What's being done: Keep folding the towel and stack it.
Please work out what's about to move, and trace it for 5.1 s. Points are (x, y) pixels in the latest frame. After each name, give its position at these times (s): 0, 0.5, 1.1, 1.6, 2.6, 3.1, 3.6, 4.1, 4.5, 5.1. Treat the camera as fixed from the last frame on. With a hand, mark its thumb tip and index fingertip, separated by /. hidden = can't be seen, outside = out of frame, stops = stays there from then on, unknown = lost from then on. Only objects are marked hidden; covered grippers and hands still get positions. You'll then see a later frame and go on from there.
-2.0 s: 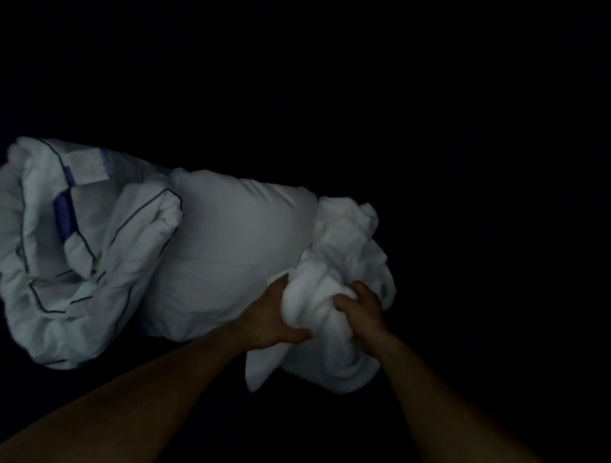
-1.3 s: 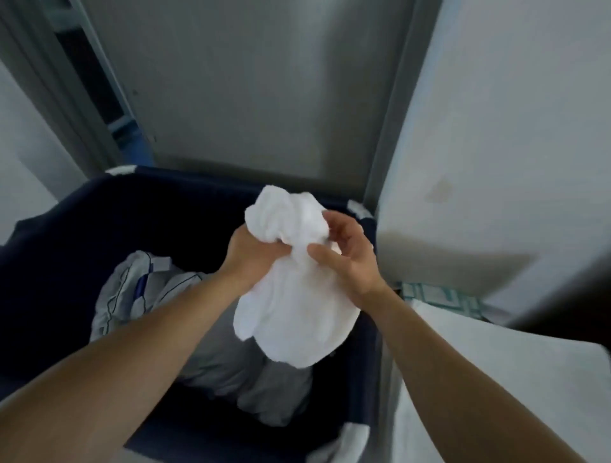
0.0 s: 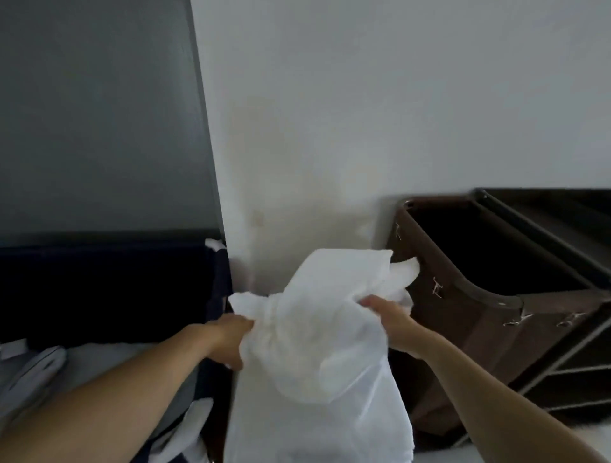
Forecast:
white towel: (323, 325) (329, 353) (348, 365) (355, 371) (343, 332) (315, 345) (312, 318) (311, 319) (319, 340) (320, 343)
left hand: (243, 369)/(258, 344) (315, 391)/(307, 353) (327, 355)/(331, 350) (349, 328)/(353, 323) (351, 225)/(341, 232) (283, 193)/(283, 201) (220, 153)/(220, 168) (250, 181)/(248, 189) (314, 242)/(315, 247) (299, 395)/(292, 380)
right hand: (359, 323)/(354, 312) (343, 347)/(364, 330) (349, 367)/(348, 369) (340, 303)/(343, 321) (350, 209)/(349, 217) (334, 285)/(338, 289) (370, 292)/(372, 302) (362, 286)/(349, 293) (309, 268)/(315, 256) (345, 260)/(362, 277)

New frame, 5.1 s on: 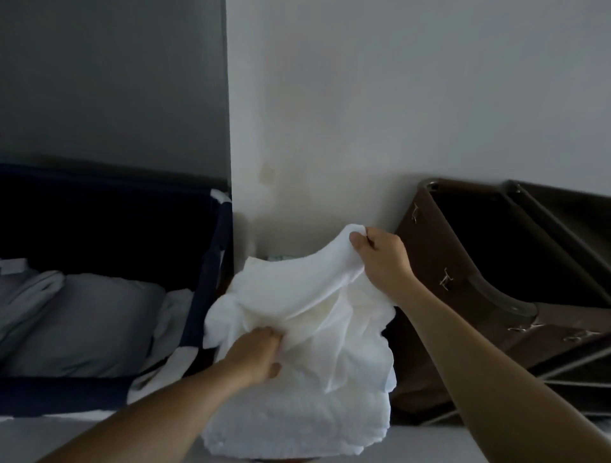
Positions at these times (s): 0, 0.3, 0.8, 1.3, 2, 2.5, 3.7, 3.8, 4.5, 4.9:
white towel: (313, 315) (329, 310) (325, 303) (331, 324) (354, 309) (337, 321) (319, 308) (309, 313) (333, 282) (341, 291)
left hand: (284, 360)/(279, 345) (297, 297)/(291, 311) (323, 242)/(304, 247) (323, 221)/(324, 229) (280, 228)/(279, 240) (329, 242)/(316, 241) (330, 195)/(311, 198) (315, 205)/(302, 210) (269, 198)/(265, 195) (299, 194)/(302, 187)
right hand: (355, 234)/(371, 255) (357, 238)/(352, 240) (349, 196)/(371, 216) (351, 206)/(360, 216) (385, 213)/(396, 204) (340, 219)/(367, 222) (315, 172)/(320, 196) (296, 225)/(310, 216) (393, 193)/(394, 197) (419, 157)/(413, 167)

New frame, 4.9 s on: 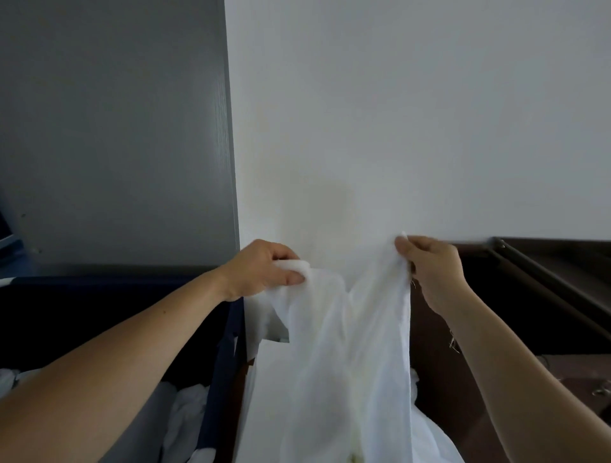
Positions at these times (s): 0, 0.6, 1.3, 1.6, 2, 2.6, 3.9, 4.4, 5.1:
white towel: (348, 363) (339, 387) (348, 390) (348, 391) (352, 388) (358, 388) (302, 277) (305, 258) (294, 338)
left hand: (300, 279)/(303, 273) (330, 281)/(324, 273) (333, 274)/(329, 265) (337, 281)/(336, 276) (348, 276)/(356, 276) (360, 280)/(358, 286) (185, 107)/(189, 127) (165, 98)/(173, 123) (221, 172)/(222, 191)
right hand: (393, 237)/(390, 246) (338, 275)/(328, 286) (334, 279)/(330, 288) (339, 277)/(336, 300) (343, 278)/(340, 293) (358, 284)/(371, 275) (329, 181)/(333, 189) (362, 136)/(373, 149) (332, 353)/(331, 349)

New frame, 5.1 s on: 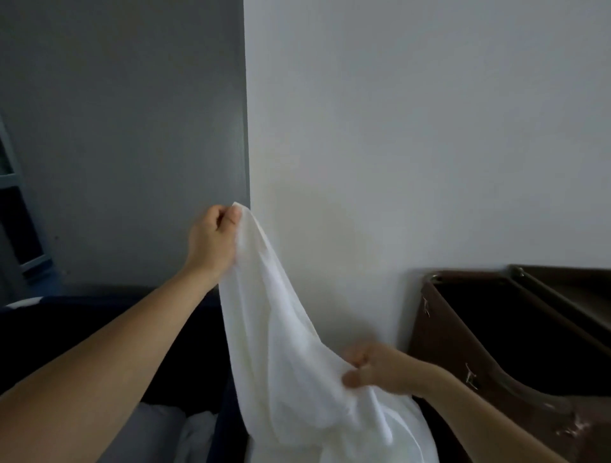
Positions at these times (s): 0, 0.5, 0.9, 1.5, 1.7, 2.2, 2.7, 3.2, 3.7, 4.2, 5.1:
white towel: (301, 368) (309, 363) (323, 370) (323, 370) (313, 367) (325, 374) (317, 374) (313, 369) (324, 373) (331, 390) (339, 407)
left hand: (235, 204)/(236, 221) (304, 200)/(302, 211) (338, 221)/(334, 230) (312, 216)/(305, 228) (294, 208)/(288, 219) (284, 212)/(282, 222) (277, 199)/(274, 212) (293, 194)/(290, 205) (262, 206)/(257, 221) (269, 259)/(268, 255) (345, 298)/(341, 302)
right hand: (340, 385)/(339, 380) (317, 339)/(321, 314) (329, 285)/(326, 293) (331, 335)/(330, 334) (330, 351)/(330, 358) (361, 373)/(364, 375) (352, 374)/(356, 380) (328, 397)/(333, 389) (380, 367)/(381, 378) (364, 317)/(359, 312) (354, 323)/(353, 316)

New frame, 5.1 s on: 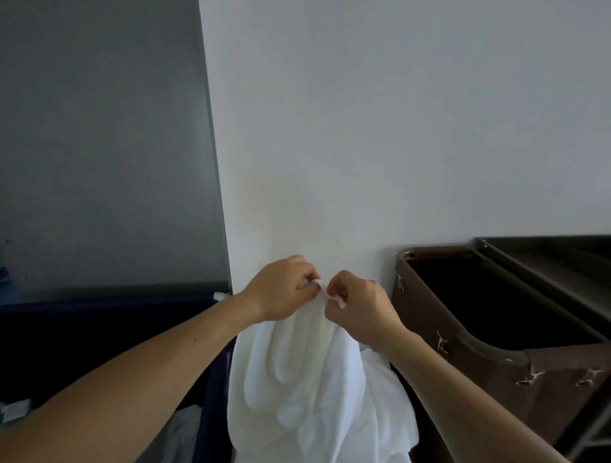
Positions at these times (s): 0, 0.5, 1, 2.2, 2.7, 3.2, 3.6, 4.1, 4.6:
white towel: (320, 382) (316, 332) (315, 351) (337, 360) (343, 366) (354, 357) (347, 387) (353, 405) (338, 396)
left hand: (320, 278)/(317, 283) (261, 195)/(254, 206) (243, 232)/(236, 250) (279, 252)/(272, 261) (281, 250)/(277, 254) (261, 245)/(263, 257) (327, 282)/(312, 255) (346, 312)/(344, 327) (323, 313)/(324, 307)
right hand: (330, 301)/(329, 294) (383, 302)/(380, 303) (404, 313)/(406, 319) (460, 346)/(455, 346) (452, 360)/(434, 362) (479, 303)/(476, 308) (395, 307)/(392, 302) (356, 316)/(345, 298) (358, 313)/(337, 293)

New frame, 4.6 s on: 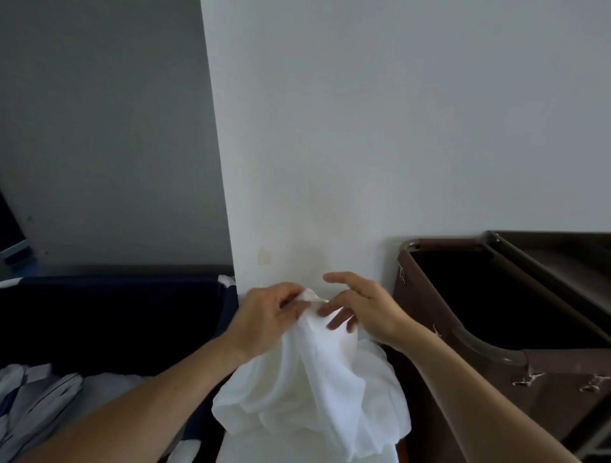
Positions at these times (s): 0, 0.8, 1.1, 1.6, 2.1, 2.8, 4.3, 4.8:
white towel: (315, 382) (306, 354) (301, 347) (297, 350) (292, 298) (302, 341) outside (293, 410)
left hand: (306, 299)/(309, 293) (269, 254)/(275, 251) (249, 249)/(253, 246) (230, 260)/(231, 254) (175, 179)/(167, 181) (120, 176)/(126, 192) (117, 264)/(128, 270) (161, 230)/(163, 240)
right hand: (343, 301)/(323, 279) (330, 332)/(321, 306) (345, 348)/(347, 333) (369, 346)/(363, 333) (377, 202)/(388, 206) (447, 194)/(475, 196) (478, 360)/(506, 376) (445, 271)/(445, 266)

